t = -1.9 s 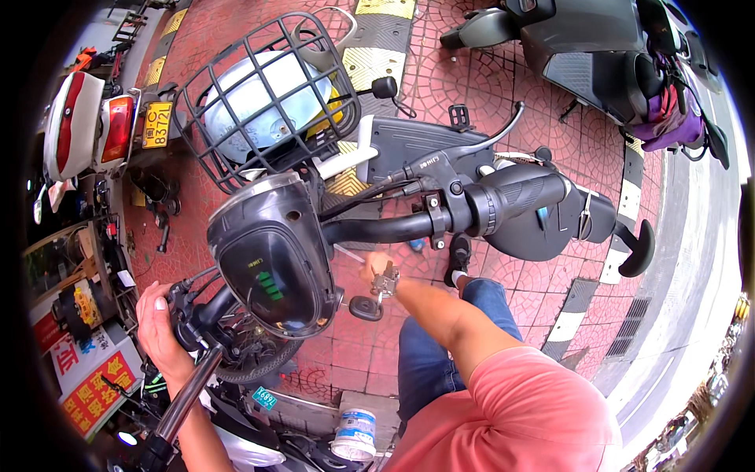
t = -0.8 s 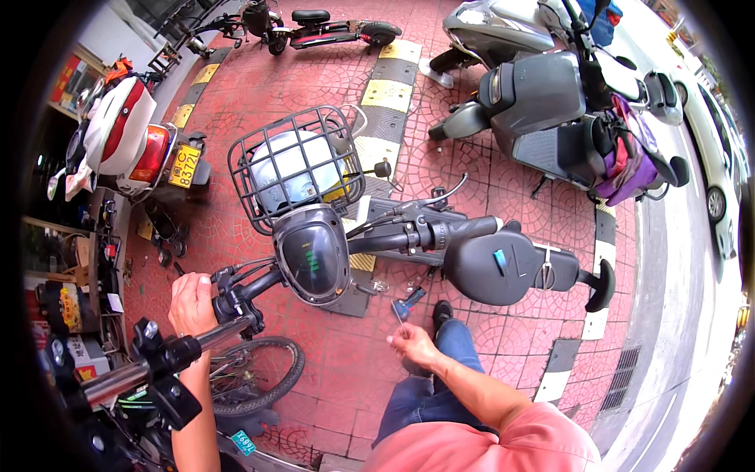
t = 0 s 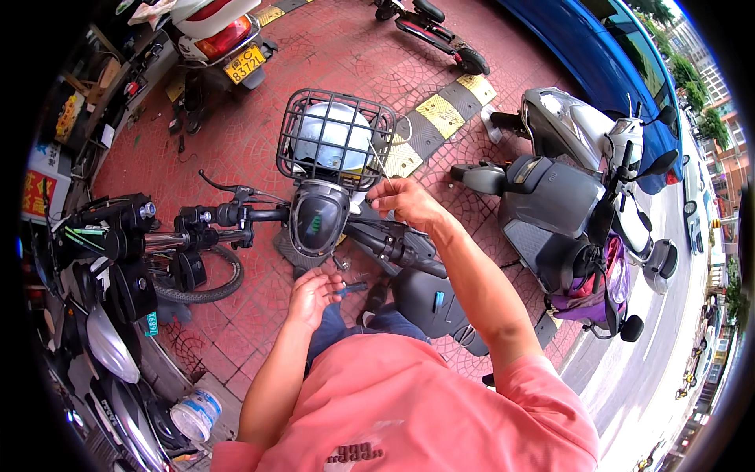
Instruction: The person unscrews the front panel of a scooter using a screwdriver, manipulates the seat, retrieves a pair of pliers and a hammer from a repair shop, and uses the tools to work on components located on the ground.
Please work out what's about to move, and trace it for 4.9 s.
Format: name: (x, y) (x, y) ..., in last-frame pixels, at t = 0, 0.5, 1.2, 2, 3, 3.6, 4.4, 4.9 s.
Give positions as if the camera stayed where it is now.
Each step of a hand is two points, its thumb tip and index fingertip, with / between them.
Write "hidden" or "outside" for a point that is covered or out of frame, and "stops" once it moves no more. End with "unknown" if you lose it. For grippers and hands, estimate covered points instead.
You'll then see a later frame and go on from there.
thin metal screwdriver: (380, 177) (379, 187) (369, 190) (383, 197) (379, 208) (378, 221) (369, 210) (372, 201)
left hand: (320, 274)/(325, 270) (357, 235)/(364, 229) (332, 227)/(354, 224) (352, 240)/(365, 233) (376, 232)/(382, 227) (371, 226)/(381, 223) (363, 212)/(374, 205) (368, 223)/(382, 212)
right hand: (377, 205)/(375, 199) (373, 212)/(369, 203) (378, 219)/(375, 211) (387, 226)/(387, 223) (393, 233)/(394, 225) (387, 232)/(395, 224) (384, 227)/(384, 214) (383, 224)/(389, 214)

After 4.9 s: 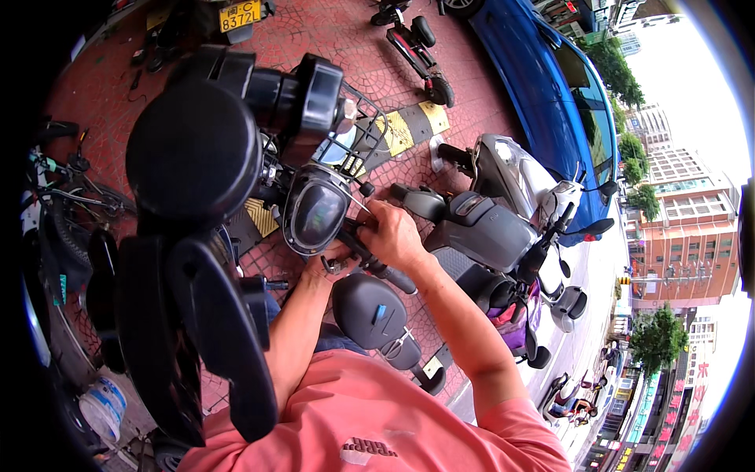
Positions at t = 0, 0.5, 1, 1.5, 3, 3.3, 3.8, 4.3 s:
left hand: (337, 224)/(352, 216) (333, 217)/(353, 202) (336, 233)/(342, 227) (342, 237)/(352, 229) (338, 227)/(344, 222) stops
right hand: (366, 230)/(372, 221) (361, 237)/(369, 228) (360, 241)/(369, 228) (364, 241)/(370, 226) (363, 231)/(368, 219) (364, 231)/(373, 221) (362, 227)/(366, 215) (358, 217)/(356, 216)

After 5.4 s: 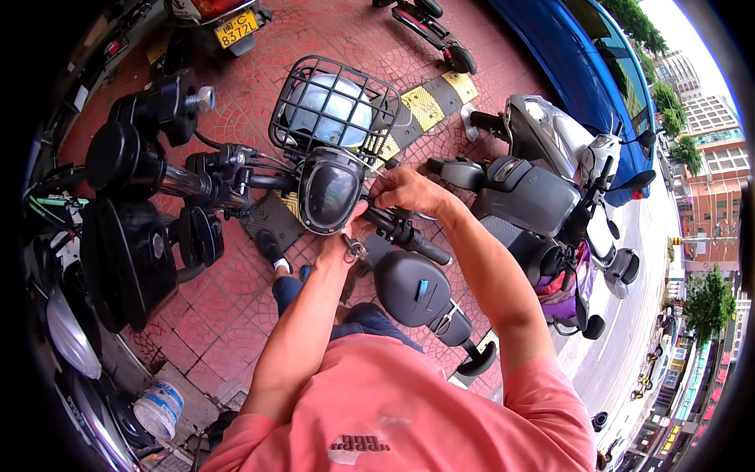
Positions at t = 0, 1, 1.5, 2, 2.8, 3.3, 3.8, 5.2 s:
thin metal screwdriver: (370, 169) (370, 171) (371, 169) (364, 168) (357, 174) (359, 174) (359, 174) (432, 199)
left hand: (362, 203)/(365, 197) (350, 194)/(362, 195) (352, 192)/(367, 196) (346, 194)/(360, 193) (345, 192)/(362, 195) (343, 190)/(362, 194) (338, 189)/(354, 194) (345, 200)/(362, 201)
right hand: (380, 204)/(377, 200) (374, 205)/(372, 207) (374, 207)/(371, 206) (358, 187)/(359, 201) (358, 202)/(357, 206) (360, 202)/(362, 208) (359, 204)/(360, 208) (432, 216)/(431, 214)

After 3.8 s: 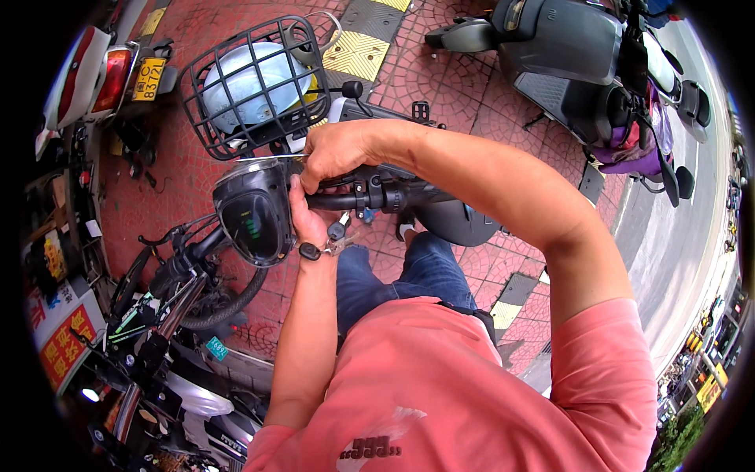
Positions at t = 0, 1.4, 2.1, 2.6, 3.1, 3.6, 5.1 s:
thin metal screwdriver: (289, 156) (397, 123) (315, 148) (314, 228) (310, 206) (314, 157) (292, 155)
left hand: (288, 178)/(315, 162) (293, 194)/(323, 170) (304, 183)/(324, 169) (298, 190)/(303, 178) (298, 188)/(321, 173) (299, 183)/(330, 167) (293, 184)/(318, 165)
right hand: (307, 190)/(318, 187) (407, 150)/(409, 141) (340, 164)/(344, 153) (349, 213)/(340, 190) (349, 206)/(340, 188) (338, 189)/(333, 197) (306, 186)/(322, 189)

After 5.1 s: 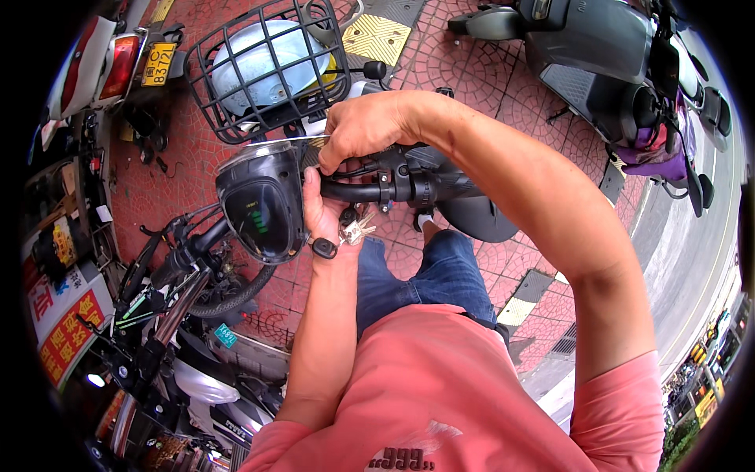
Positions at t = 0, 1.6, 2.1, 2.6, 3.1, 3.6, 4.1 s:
thin metal screwdriver: (307, 138) (540, 171) (520, 266) (463, 311) (474, 289) (561, 192) outside
left hand: (307, 170)/(336, 150) (182, 311)/(181, 303) (164, 245)/(164, 240) (168, 241)/(165, 231) (167, 246)/(162, 230) (178, 242)/(167, 236) (174, 263)/(167, 250)
right hand: (322, 173)/(339, 177) (522, 183)/(514, 188) (512, 269)/(504, 269) (464, 322)/(463, 320) (472, 298)/(473, 299) (544, 195)/(527, 191) (395, 2)/(400, 9)

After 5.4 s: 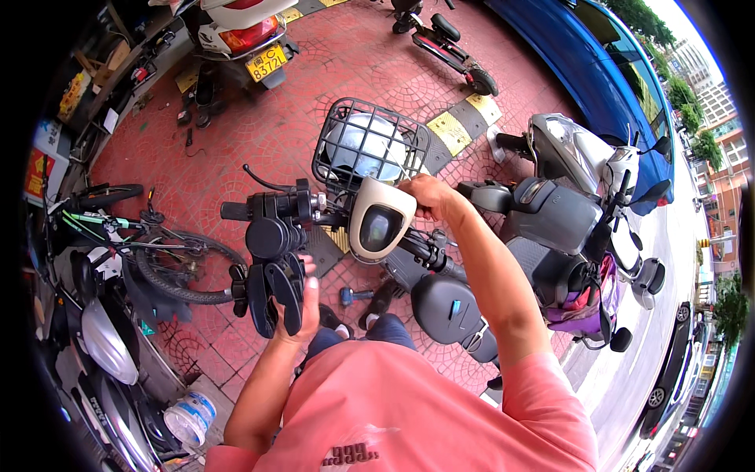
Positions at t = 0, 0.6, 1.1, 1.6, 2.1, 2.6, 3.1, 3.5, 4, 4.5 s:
thin metal screwdriver: (407, 175) hidden hidden hidden (376, 173) (380, 170) (383, 167) (386, 164) (391, 155) (365, 198)
beige display and headlight cover: (380, 219) (382, 214) (379, 201) (377, 187) (373, 210) (371, 209) (374, 218) (376, 225) (373, 226) (366, 223)
left hand: (316, 274)/(309, 256) (385, 247)/(361, 206) (385, 254)/(365, 222) (399, 243)/(380, 211) (392, 260)/(357, 214) (385, 255)/(352, 212) (383, 259)/(368, 216) (378, 265)/(360, 204) (379, 218)/(361, 183) (386, 210)/(348, 188)
right hand: (403, 192)/(400, 201) (385, 189)/(379, 194) (398, 171)/(394, 178) (379, 161)/(372, 183) (376, 181)/(370, 190) (387, 188)/(391, 185) (384, 197)/(385, 185) (383, 177)/(395, 184) (385, 179)/(381, 191) (370, 208)/(368, 224)

